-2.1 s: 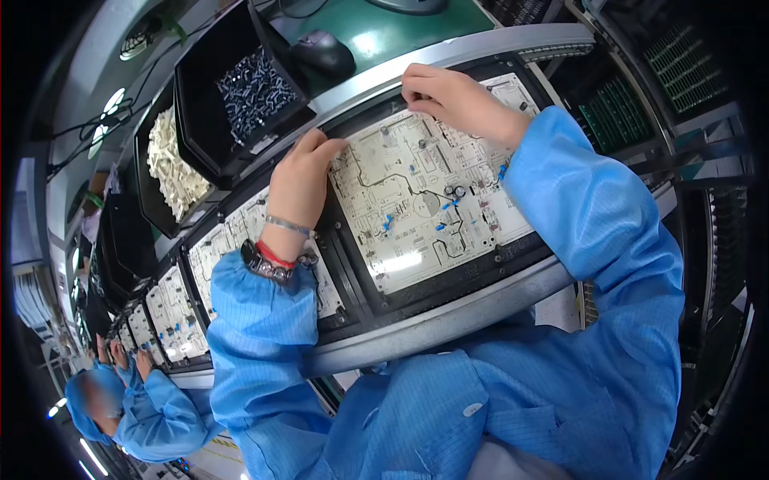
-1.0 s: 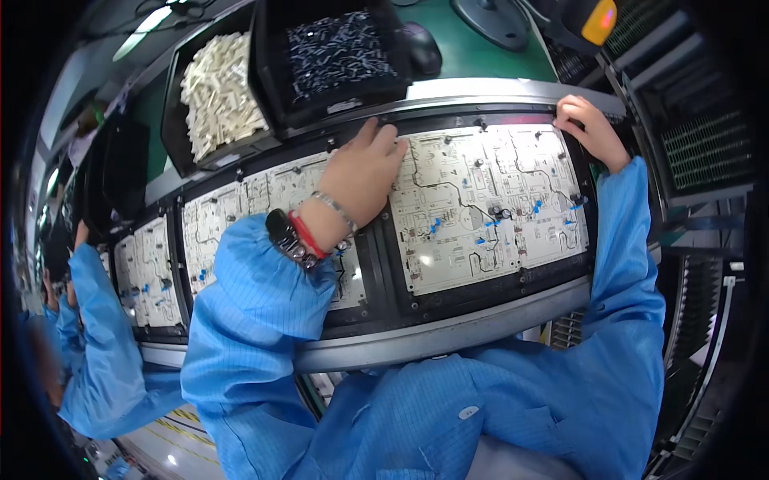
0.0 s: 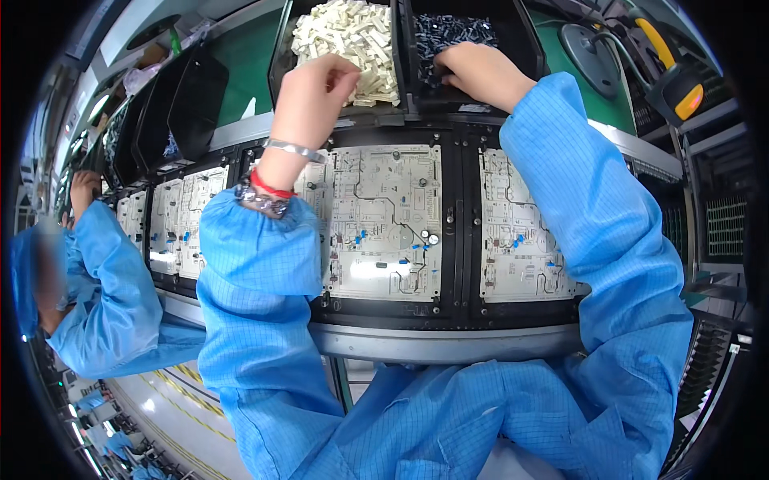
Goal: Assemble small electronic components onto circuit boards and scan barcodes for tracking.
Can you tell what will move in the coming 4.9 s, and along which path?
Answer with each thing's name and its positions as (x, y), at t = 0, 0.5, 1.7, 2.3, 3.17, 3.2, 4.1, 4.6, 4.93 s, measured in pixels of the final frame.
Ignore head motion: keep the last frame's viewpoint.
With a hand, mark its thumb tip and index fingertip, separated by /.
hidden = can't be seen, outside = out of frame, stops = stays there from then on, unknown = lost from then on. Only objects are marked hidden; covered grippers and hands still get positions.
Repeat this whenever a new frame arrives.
left hand: (357, 74)/(353, 72) (504, 235)/(523, 233) (518, 245)/(535, 234) (563, 229)/(569, 190) (556, 212)/(567, 204) (559, 211)/(569, 207) (402, 90)/(409, 82) (381, 76)/(373, 69) (404, 64)/(410, 58)
right hand: (449, 81)/(444, 70) (518, 106)/(511, 92) (533, 271)/(528, 263) (537, 349)/(527, 341) (552, 341)/(550, 333) (558, 339)/(556, 332) (494, 73)/(493, 72) (505, 55)/(502, 51) (599, 180)/(592, 172)

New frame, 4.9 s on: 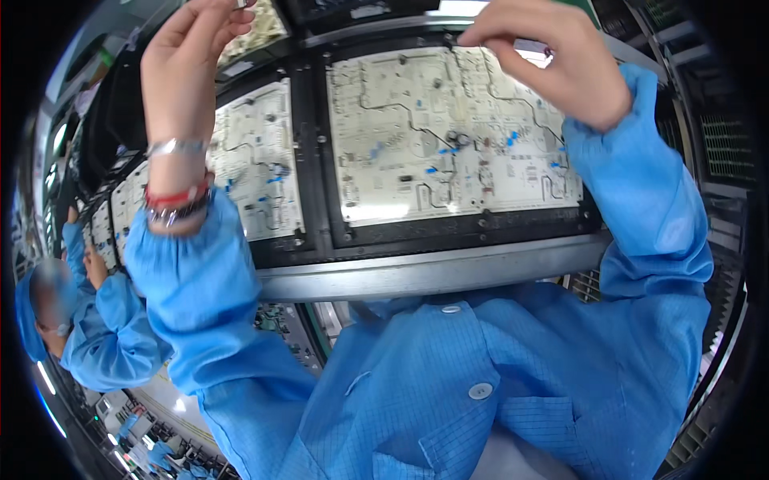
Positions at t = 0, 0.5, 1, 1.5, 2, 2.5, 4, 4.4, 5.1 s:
white plastic connector: (243, 4) (311, 30) (394, 80) (470, 143) (499, 135) (511, 129) (574, 112) hidden hidden
small black component: hidden (538, 155) (534, 161) (526, 166) (536, 165) (531, 169) stops
left hand: (207, 17)/(224, 7) (503, 101)/(519, 92) (522, 71)/(551, 84) (492, 115)/(488, 111) (500, 115)/(508, 111) (516, 114)/(514, 92) (572, 112)/(568, 101) (534, 110)/(543, 88) (527, 113)/(536, 90)
right hand: (490, 43)/(472, 34) (542, 158)/(535, 152) (540, 169)/(539, 156) (533, 170)/(530, 161) (545, 175)/(536, 158) (672, 256)/(667, 243) unknown

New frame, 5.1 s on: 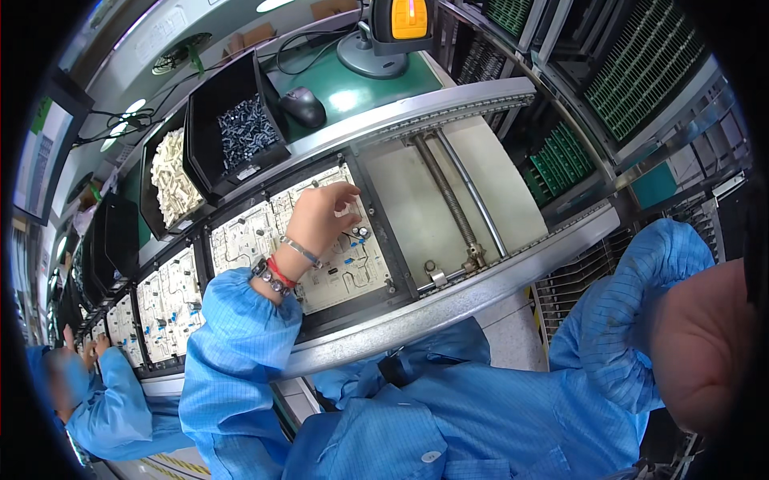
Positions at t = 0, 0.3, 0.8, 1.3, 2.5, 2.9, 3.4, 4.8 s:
right hand: (694, 388)/(674, 389) (705, 365)/(686, 371) unknown

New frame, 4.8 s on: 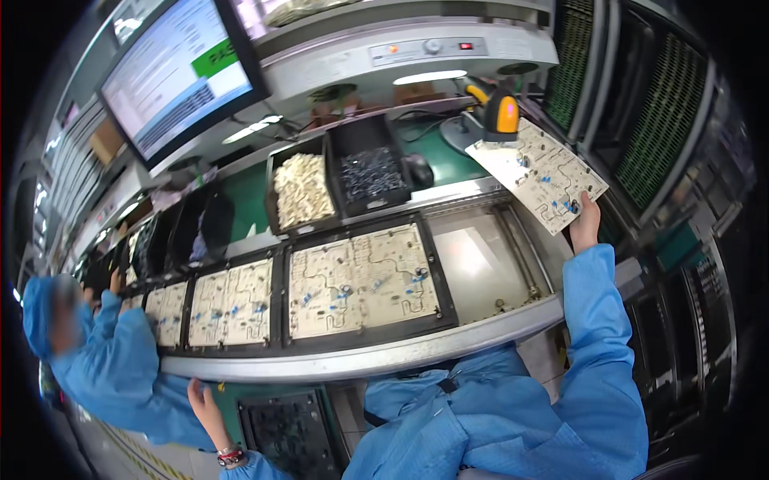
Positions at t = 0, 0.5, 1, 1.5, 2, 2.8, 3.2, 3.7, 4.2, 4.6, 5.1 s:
white circuit board panel: (541, 172) (527, 166) (537, 162) (568, 194) (467, 279) (553, 249) (527, 230) (523, 235) (520, 235) (520, 225) (502, 237)
black board carrier tray: (286, 434) (292, 446) (285, 445) (289, 408) (391, 247) (525, 300) (521, 276) (520, 278) (523, 276) (520, 283) (520, 283)
left hand: (208, 391)/(196, 380) (251, 459)/(250, 464) (231, 471)/(224, 472) (213, 422)/(197, 416) (337, 246)/(310, 229) (465, 256)/(458, 254) (463, 253)/(441, 239) (466, 266)/(441, 249) (462, 268)/(434, 248) (445, 262)/(427, 226) (444, 260)/(441, 230)
right hand: (585, 191)/(579, 184) (566, 179)/(563, 173) (574, 181)/(565, 177) (640, 228)/(633, 218) (581, 213)/(566, 190) (614, 224)/(602, 225) (574, 197)/(564, 204) (571, 200)/(561, 206) (568, 198)/(559, 205) (575, 184)/(564, 189) (551, 200)/(543, 206)

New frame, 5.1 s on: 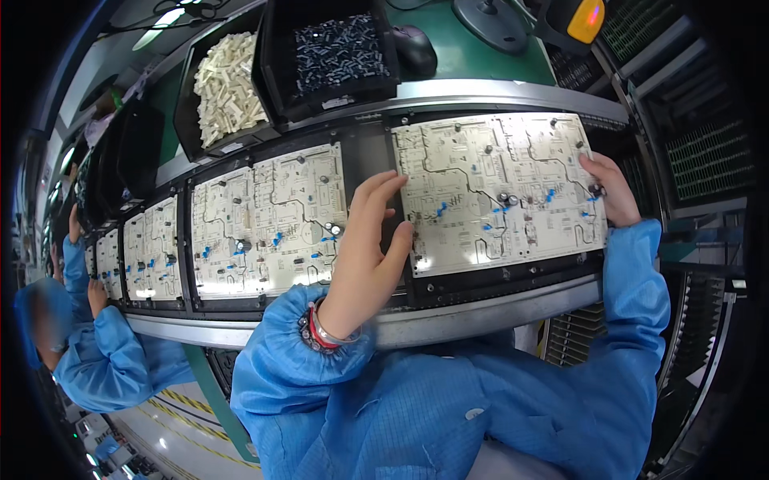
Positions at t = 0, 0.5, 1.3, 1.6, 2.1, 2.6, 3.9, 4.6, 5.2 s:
white circuit board panel: (501, 192) (509, 191) (484, 191) stops
left hand: (401, 227)/(404, 178) (439, 244)/(451, 220) (428, 277)/(442, 253) (420, 278)/(434, 254) (418, 267)/(435, 253) (423, 228)/(443, 216) (406, 160)/(420, 142) (293, 90)/(294, 86) (294, 75)/(297, 58)
right hand: (582, 155)/(566, 155) (578, 157)/(569, 154) (538, 262)/(527, 248) (560, 238)/(551, 224) (601, 250)/(591, 236) (591, 215)/(582, 202) (557, 114)/(554, 110) (381, 80)/(361, 63) (387, 62)/(380, 56)

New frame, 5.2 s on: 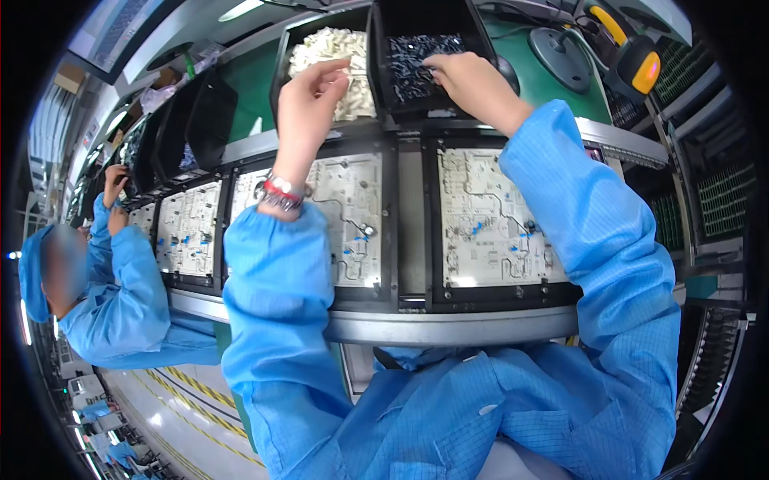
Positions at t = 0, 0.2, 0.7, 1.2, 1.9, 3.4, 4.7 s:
white plastic connector: (345, 72) (410, 137) (449, 179) (462, 184) hidden hidden hidden
small black component: hidden hidden (487, 249) (489, 249) (518, 246) stops
small black component: hidden hidden hidden hidden hidden (582, 215) (556, 246)
left hand: (346, 82)/(350, 65) (399, 129)/(410, 113) (455, 181)/(456, 159) (461, 189)/(467, 169) (520, 215)/(517, 196) (474, 127)/(484, 105) (351, 59)/(352, 56)
right hand: (439, 78)/(433, 71) (468, 140)/(460, 136) (501, 253)/(492, 249) (503, 256)/(493, 250) (494, 90)/(494, 89) (585, 221)/(580, 212) (564, 251)/(563, 246)

